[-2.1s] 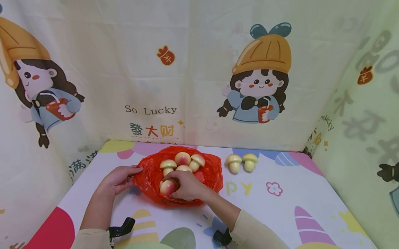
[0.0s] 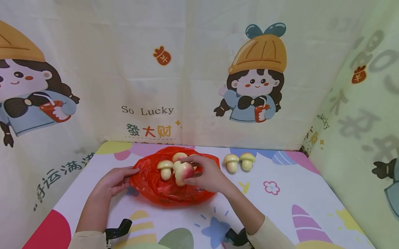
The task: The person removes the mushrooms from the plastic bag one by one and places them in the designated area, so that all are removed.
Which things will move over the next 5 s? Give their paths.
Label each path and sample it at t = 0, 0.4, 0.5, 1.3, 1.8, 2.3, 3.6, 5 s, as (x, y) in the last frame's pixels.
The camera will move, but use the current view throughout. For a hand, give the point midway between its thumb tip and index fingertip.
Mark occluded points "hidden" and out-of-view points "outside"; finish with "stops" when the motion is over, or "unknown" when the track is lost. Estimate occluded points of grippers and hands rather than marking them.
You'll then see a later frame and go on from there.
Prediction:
pink-topped toy mushroom: (185, 172) (193, 168) (195, 167) (217, 162) (227, 163) (233, 170) (231, 178) (231, 178)
right hand: (181, 173) (189, 170) (192, 168) (216, 163) (227, 165) (232, 172) (231, 179) (231, 179)

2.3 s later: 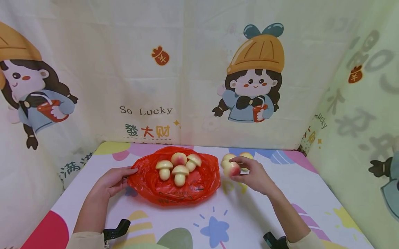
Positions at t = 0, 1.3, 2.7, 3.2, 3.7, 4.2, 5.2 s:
pink-topped toy mushroom: (232, 169) (230, 178) stops
right hand: (231, 171) (230, 178) (230, 179) (234, 172) (225, 168) (212, 165) (197, 160)

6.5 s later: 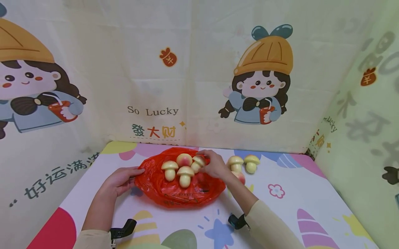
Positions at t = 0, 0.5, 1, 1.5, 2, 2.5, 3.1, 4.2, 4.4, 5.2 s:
cream toy mushroom with pink tip: (198, 163) (197, 163) (197, 163) (197, 163) (198, 163) (199, 163) (201, 161) (215, 162) (220, 161) (238, 161)
right hand: (197, 164) (194, 166) (194, 166) (194, 166) (194, 166) (196, 164) (198, 162) (212, 162) (217, 162) (237, 161)

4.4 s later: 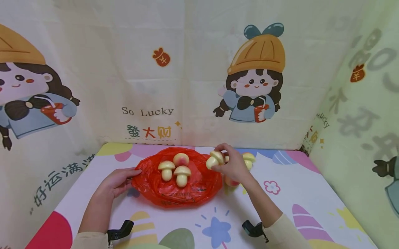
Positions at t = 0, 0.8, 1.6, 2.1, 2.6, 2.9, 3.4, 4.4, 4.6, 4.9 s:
cream toy mushroom with pink tip: (215, 160) (233, 159) (251, 166) (252, 171) (250, 174) (249, 174) (248, 175) (250, 175) stops
right hand: (213, 160) (232, 159) (249, 165) (252, 172) (250, 175) (250, 175) (249, 175) (233, 169) (227, 174) (223, 178)

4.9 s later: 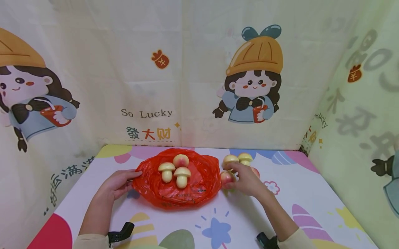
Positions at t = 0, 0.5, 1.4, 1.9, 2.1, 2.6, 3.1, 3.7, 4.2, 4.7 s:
pink-topped toy mushroom: (227, 179) (227, 180) (235, 184) stops
right hand: (223, 179) (224, 181) (234, 185) (236, 184) (236, 183) (235, 180) (222, 172) (196, 171) (185, 174) (179, 176)

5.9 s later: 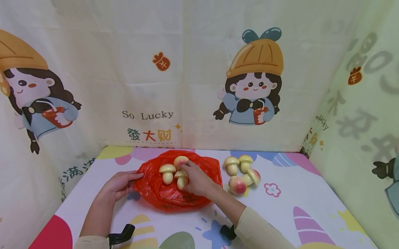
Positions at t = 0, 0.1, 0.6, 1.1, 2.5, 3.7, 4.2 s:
cream toy mushroom: (181, 179) (181, 179) (181, 180) (181, 181) (191, 174) (215, 171) (226, 171)
right hand: (178, 180) (178, 180) (178, 182) (178, 181) (187, 176) (212, 173) (224, 174)

